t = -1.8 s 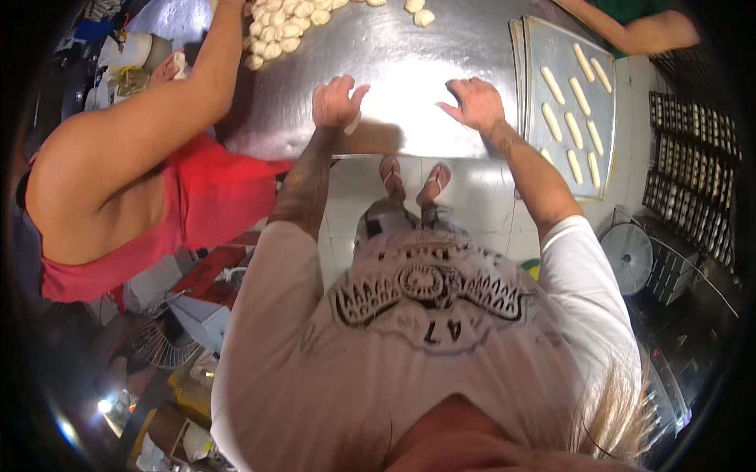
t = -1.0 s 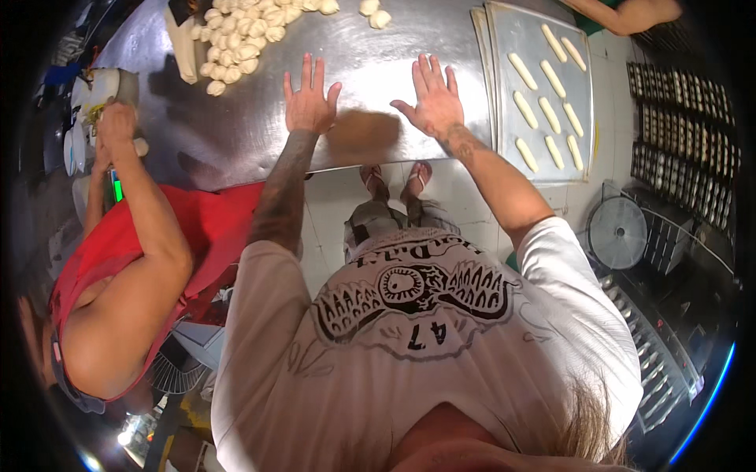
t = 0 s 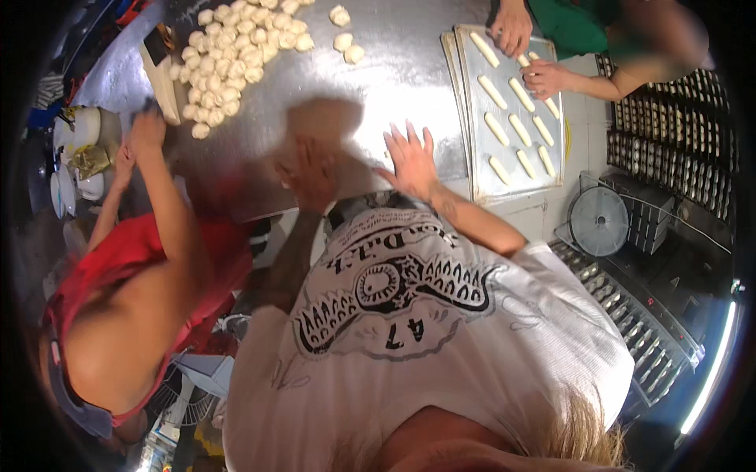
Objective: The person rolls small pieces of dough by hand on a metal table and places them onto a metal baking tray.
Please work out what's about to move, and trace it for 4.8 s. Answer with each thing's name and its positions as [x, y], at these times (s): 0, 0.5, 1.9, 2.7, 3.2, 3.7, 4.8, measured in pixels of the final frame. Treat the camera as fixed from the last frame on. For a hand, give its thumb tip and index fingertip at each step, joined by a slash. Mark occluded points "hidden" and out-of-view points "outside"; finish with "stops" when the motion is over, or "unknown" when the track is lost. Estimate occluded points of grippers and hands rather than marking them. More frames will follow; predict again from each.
small dough piece: hidden hidden hidden [327, 151] [451, 176] [502, 168] [502, 168]
small dough piece: hidden hidden hidden [383, 137] [521, 161] [518, 157] [525, 162]
left hand: [326, 143]/[308, 124] [321, 122]/[306, 103] [340, 133]/[322, 110] [331, 153]/[321, 128] [435, 173]/[422, 149] [459, 155]/[446, 153] [328, 120]/[320, 110]
right hand: [375, 155]/[386, 119] [371, 131]/[385, 95] [368, 134]/[388, 100] [382, 150]/[381, 121] [511, 168]/[518, 151] [515, 164]/[519, 152] [415, 135]/[418, 124]

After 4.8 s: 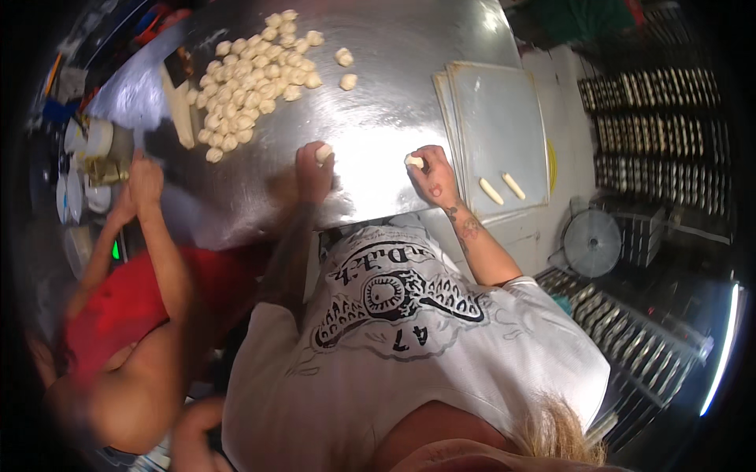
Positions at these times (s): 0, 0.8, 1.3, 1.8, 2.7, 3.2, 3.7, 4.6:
small dough piece: [490, 190] [481, 184] [419, 190] [435, 185] [465, 176] [493, 189] stops
small dough piece: [324, 152] [318, 170] [332, 170] [332, 170] [332, 170] [332, 170] [321, 176] hidden
small dough piece: [413, 160] [396, 148] [384, 140] [358, 142] [358, 142] [358, 142] [370, 145] hidden
left hand: [331, 154]/[323, 145] [320, 177]/[301, 159] [381, 150]/[382, 136] [312, 199]/[301, 184] [330, 214]/[321, 202] [330, 196]/[317, 182] [326, 174]/[321, 161] [328, 179]/[315, 182]
right hand: [409, 167]/[412, 156] [474, 192]/[482, 180] [413, 201]/[417, 182] [386, 195]/[391, 160] [464, 185]/[467, 173] [461, 180]/[462, 167] [368, 150]/[366, 140] [383, 164]/[392, 159]

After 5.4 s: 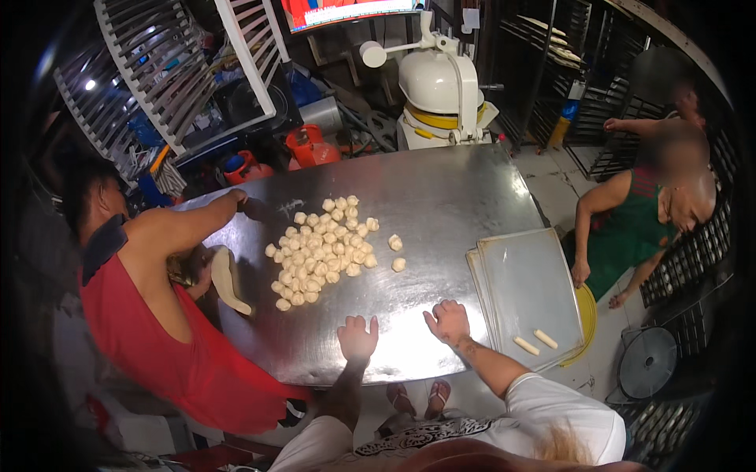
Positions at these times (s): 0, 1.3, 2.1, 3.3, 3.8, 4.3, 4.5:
left hand: [370, 319]/[360, 325] [371, 333]/[359, 338] [374, 366]/[364, 347] [377, 315]/[359, 299] [384, 344]/[372, 326] [384, 339]/[373, 318] [370, 353]/[368, 335]
right hand: [424, 314]/[434, 316] [424, 334]/[436, 322] [444, 371]/[454, 342] [408, 324]/[421, 296] [409, 345]/[421, 320] [405, 340]/[406, 314] [429, 338]/[429, 323]

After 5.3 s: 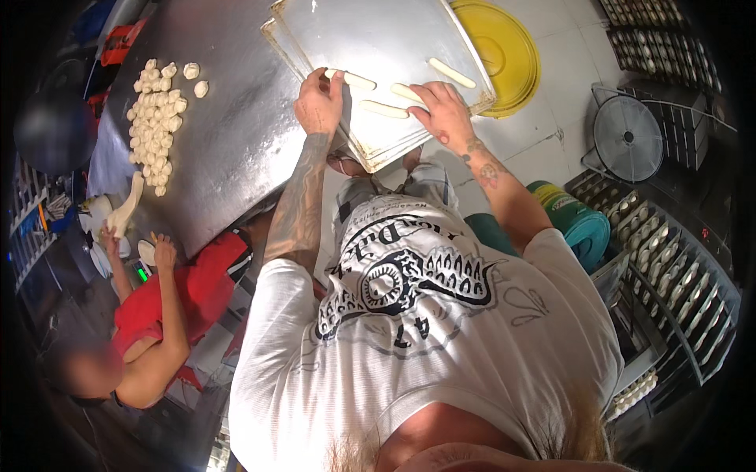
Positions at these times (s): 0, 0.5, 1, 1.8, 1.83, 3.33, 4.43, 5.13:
small dough piece: hidden hidden hidden [164, 139] [171, 141] hidden [233, 190] [233, 193]
left hand: [336, 77]/[320, 73] [293, 172]/[291, 164] [247, 189]/[245, 184] [179, 128]/[173, 126] [188, 131]/[182, 129] [237, 140]/[234, 147] [226, 154]/[224, 164] [235, 159]/[233, 168]
right hand: [414, 107]/[415, 90] [447, 78]/[451, 62] [354, 73]/[355, 56] [276, 137]/[283, 125] [287, 133]/[294, 119] [265, 110]/[281, 100] [272, 129]/[281, 105] [276, 137]/[296, 114]

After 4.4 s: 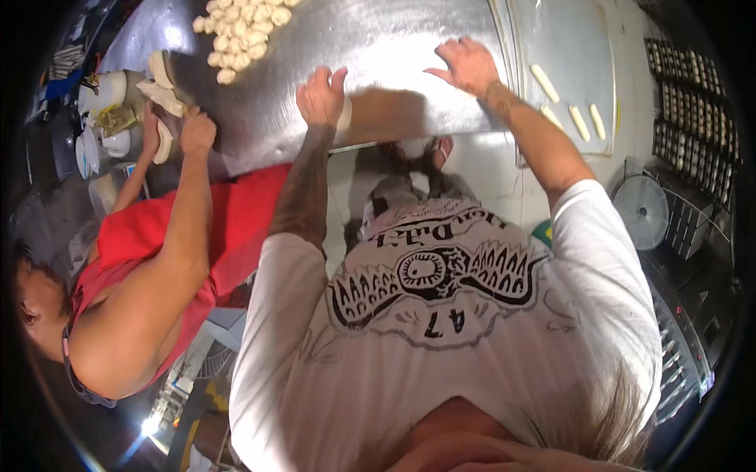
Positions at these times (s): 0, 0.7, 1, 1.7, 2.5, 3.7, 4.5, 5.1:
small dough piece: [344, 114] [344, 118] hidden hidden hidden [372, 102] [574, 85] [574, 85]
small dough piece: hidden hidden hidden hidden hidden [485, 88] [598, 90] [598, 90]
left hand: [343, 70]/[328, 81] [354, 80]/[339, 90] [358, 96]/[340, 84] [362, 89]/[343, 66] [364, 98]/[348, 76] [370, 98]/[355, 85] [515, 69]/[515, 76] [335, 1]/outside
right hand: [426, 72]/[443, 55] [423, 83]/[448, 72] [438, 98]/[456, 63] [427, 104]/[447, 61] [414, 106]/[426, 66] [490, 102]/[484, 87] [539, 122]/[540, 97] [372, 4]/outside

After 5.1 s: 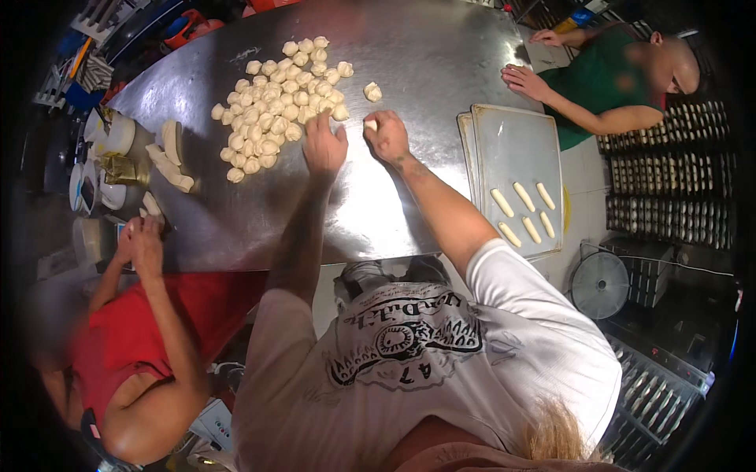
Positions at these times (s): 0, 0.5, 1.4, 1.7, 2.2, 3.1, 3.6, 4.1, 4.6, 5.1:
small dough piece: hidden [323, 160] hidden hidden [321, 234] [321, 234] [321, 234] [325, 231] hidden hidden
small dough piece: [371, 124] [424, 218] hidden hidden hidden hidden hidden hidden hidden hidden
left hand: [337, 126]/[327, 114] [327, 163]/[319, 158] [346, 203]/[330, 206] [342, 195]/[325, 201] [331, 166]/[317, 176] [323, 193]/[313, 193] [324, 211]/[320, 205] [324, 224]/[319, 214] [328, 202]/[315, 197] [324, 200]/[313, 204]
right hand: [366, 133]/[369, 122] [421, 222]/[424, 210] [394, 194]/[404, 187] [390, 192]/[400, 185] [395, 172]/[403, 171] [392, 197]/[407, 183] [393, 191]/[402, 177] [411, 186]/[421, 185] [393, 188]/[402, 180] [392, 199]/[407, 191]

